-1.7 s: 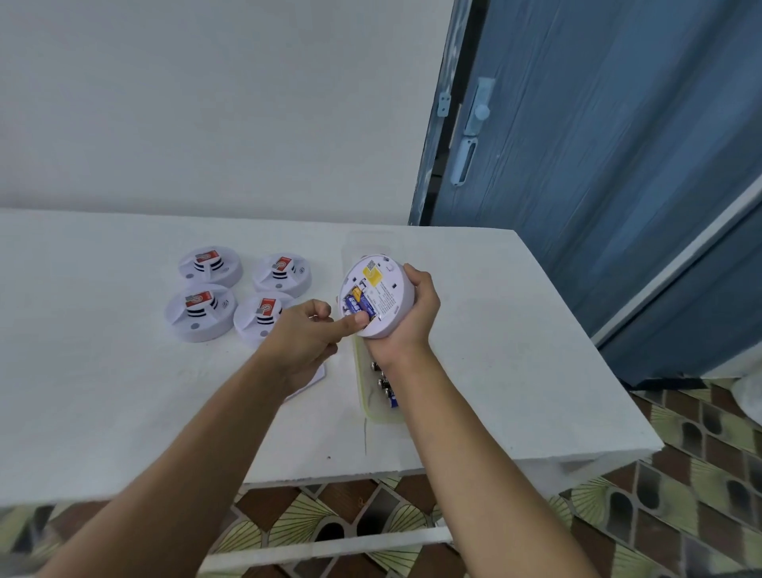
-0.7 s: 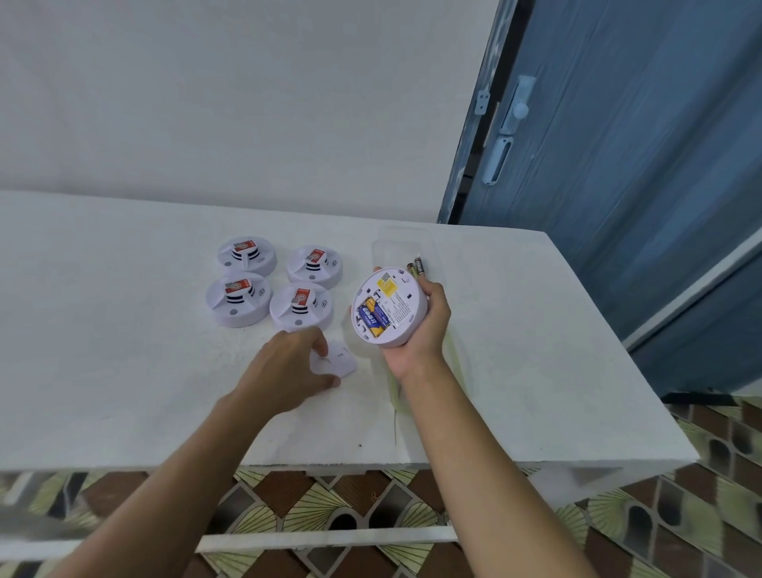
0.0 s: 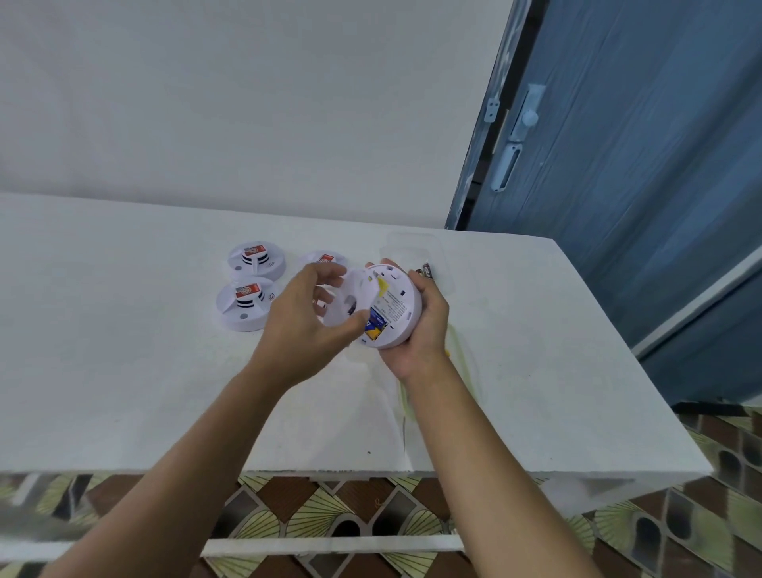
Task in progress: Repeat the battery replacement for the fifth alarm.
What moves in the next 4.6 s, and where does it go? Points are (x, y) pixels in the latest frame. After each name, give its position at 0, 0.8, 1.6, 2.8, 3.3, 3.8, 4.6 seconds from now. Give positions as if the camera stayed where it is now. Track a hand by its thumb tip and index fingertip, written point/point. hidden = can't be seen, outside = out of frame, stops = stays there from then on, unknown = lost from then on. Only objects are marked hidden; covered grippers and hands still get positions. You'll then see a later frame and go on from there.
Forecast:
white round smoke alarm: (388, 306) (386, 305) (381, 312) (371, 289) (365, 288) (353, 289) (339, 290)
white alarm mounting plate: (346, 298) (374, 304) (371, 312) hidden hidden hidden hidden
left hand: (365, 314)/(344, 272) (395, 311)/(375, 282) (388, 328)/(387, 301) (351, 295)/(351, 275) (342, 280)/(346, 261) (350, 314)/(337, 262) (337, 316)/(323, 262)
right hand: (403, 273)/(380, 268) (401, 271)/(380, 263) (391, 276)/(371, 278) (407, 264)/(375, 271) (392, 262)/(375, 273) (379, 266)/(372, 269) (368, 269)/(361, 271)

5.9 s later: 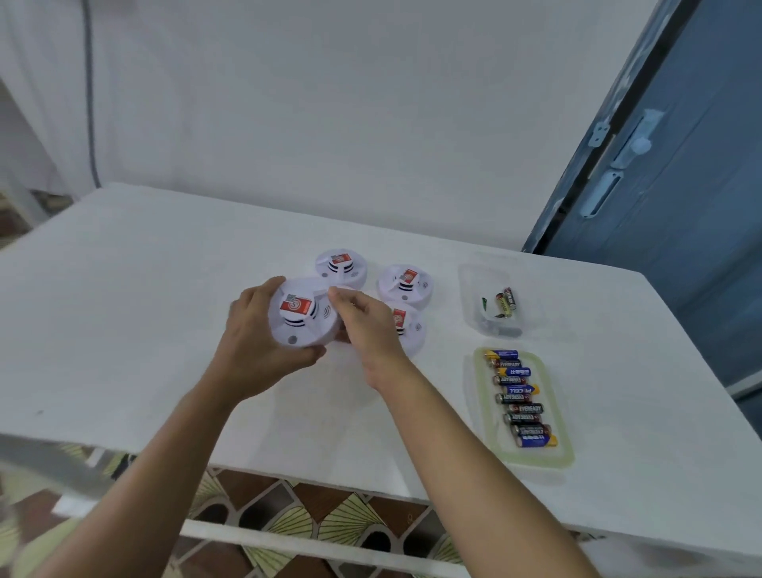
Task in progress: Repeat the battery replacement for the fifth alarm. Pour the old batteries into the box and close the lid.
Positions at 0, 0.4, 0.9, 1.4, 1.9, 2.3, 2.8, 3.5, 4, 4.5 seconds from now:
white round smoke alarm: (304, 313) (247, 305) (271, 285) (281, 289) stops
clear lid with green rim: (522, 405) (522, 405) (522, 405) (522, 405) (522, 405) (522, 405) (524, 407) (538, 389) (494, 315) (474, 266)
bunch of old batteries: (519, 398) (519, 398) (519, 398) (519, 398) (519, 398) (519, 398) (525, 399) (545, 381) (506, 309) (490, 264)
clear plastic box: (494, 299) (494, 299) (494, 299) (494, 299) (494, 299) (494, 299) (494, 299) (494, 299) (494, 299) (507, 307)
left hand: (318, 352)/(286, 283) (265, 324)/(229, 286) (289, 306)/(252, 264) (305, 290)/(303, 268) (461, 364)/(451, 355) (488, 377)/(457, 363) (476, 376)/(466, 377) (501, 367)/(493, 362) (461, 313)/(467, 305) (450, 262)/(433, 262)
right hand: (331, 291)/(325, 296) (309, 311)/(317, 286) (308, 308)/(317, 289) (346, 292)/(341, 267) (499, 322)/(482, 314) (562, 374)/(565, 363) (552, 386)/(558, 381) (558, 361)/(573, 359) (556, 305)/(552, 300) (536, 326)/(529, 331)

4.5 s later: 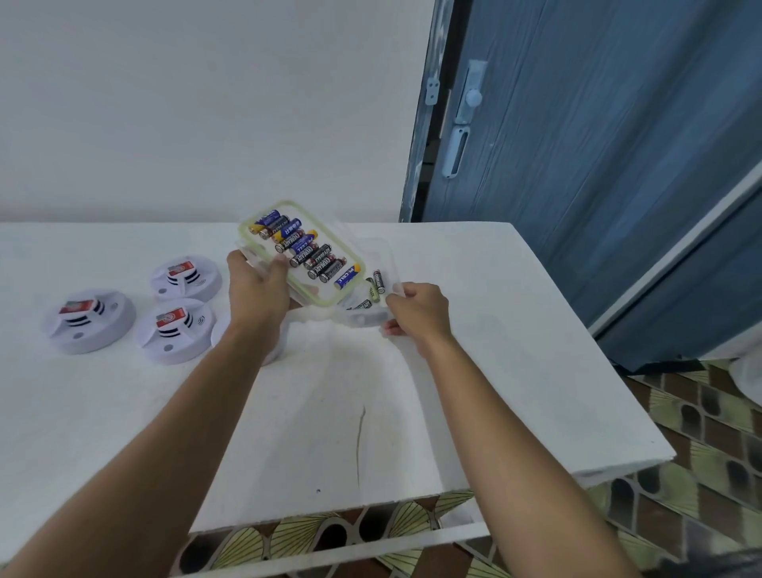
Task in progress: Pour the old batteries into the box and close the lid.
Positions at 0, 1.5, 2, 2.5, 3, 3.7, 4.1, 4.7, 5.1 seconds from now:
clear lid with green rim: (302, 253) (345, 246) (380, 276) (385, 295) (377, 299) (359, 297) (365, 297) stops
bunch of old batteries: (305, 249) (358, 306) stops
clear plastic box: (367, 286) (360, 308) (365, 312) stops
left hand: (281, 253)/(266, 256) (322, 274)/(312, 264) (325, 293)/(331, 279) (332, 317)/(335, 293) (340, 288)/(339, 287) (332, 283)/(301, 278) (341, 290)/(310, 285) (335, 287)/(329, 297) (334, 289)/(335, 301)
right hand: (395, 300)/(387, 307) (388, 300)/(394, 326) (406, 306)/(401, 314) (423, 281)/(401, 272) (411, 286)/(399, 271) (388, 286)/(391, 292) (397, 289)/(393, 288) (395, 287)/(408, 279) (395, 289)/(405, 281)

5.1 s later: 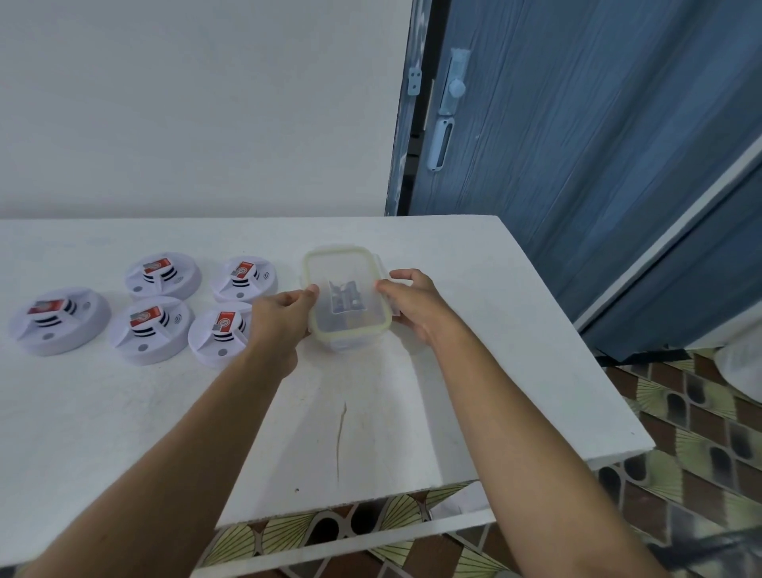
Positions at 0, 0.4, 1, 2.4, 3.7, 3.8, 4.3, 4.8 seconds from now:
clear lid with green rim: (346, 293) (345, 293) (342, 294) (344, 293) (343, 283) (344, 282) (353, 279) (353, 279)
clear plastic box: (346, 305) (345, 305) (343, 305) (344, 305) (344, 295) (344, 294) (355, 288) (355, 288)
left hand: (315, 285)/(316, 297) (315, 285)/(318, 299) (320, 284)/(299, 290) (363, 344)/(340, 289) (351, 242)/(341, 237) (350, 239)/(344, 239) (269, 272)/(283, 265) (160, 306)/(161, 289)
right hand: (377, 284)/(389, 276) (372, 278)/(382, 297) (378, 274)/(394, 296) (370, 273)/(364, 270) (378, 258)/(374, 257) (372, 260)/(378, 245) (307, 276)/(289, 254) (217, 308)/(230, 288)

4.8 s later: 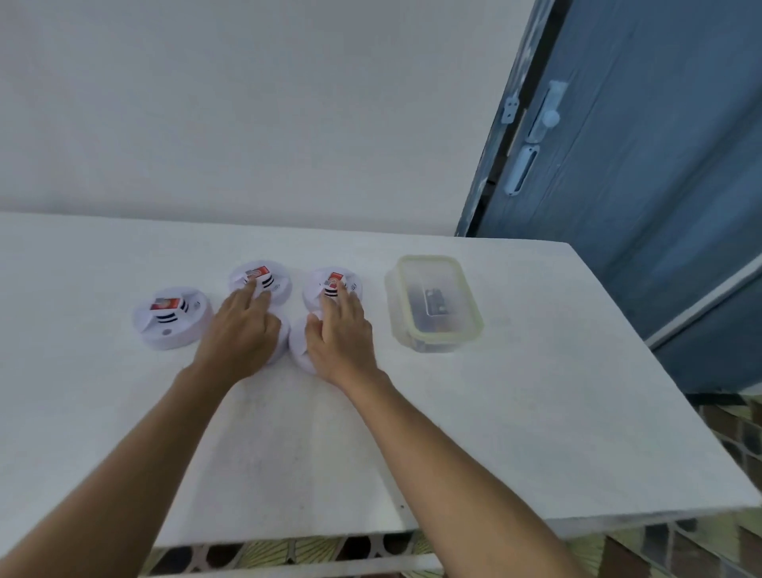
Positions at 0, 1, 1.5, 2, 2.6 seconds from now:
white round smoke alarm: (173, 317) (199, 311) (191, 313) stops
clear lid with green rim: (437, 298) (437, 298) (437, 298) (430, 294) (403, 292)
clear plastic box: (433, 306) (433, 306) (433, 306) (428, 305) (402, 302)
left hand: (267, 311)/(260, 295) (229, 300)/(201, 286) (296, 310)/(261, 275) (320, 318)/(304, 277) (319, 318)/(303, 277)
right hand: (314, 317)/(322, 298) (313, 313)/(319, 285) (354, 286)/(351, 266) (395, 295)/(414, 267) (366, 292)/(390, 264)

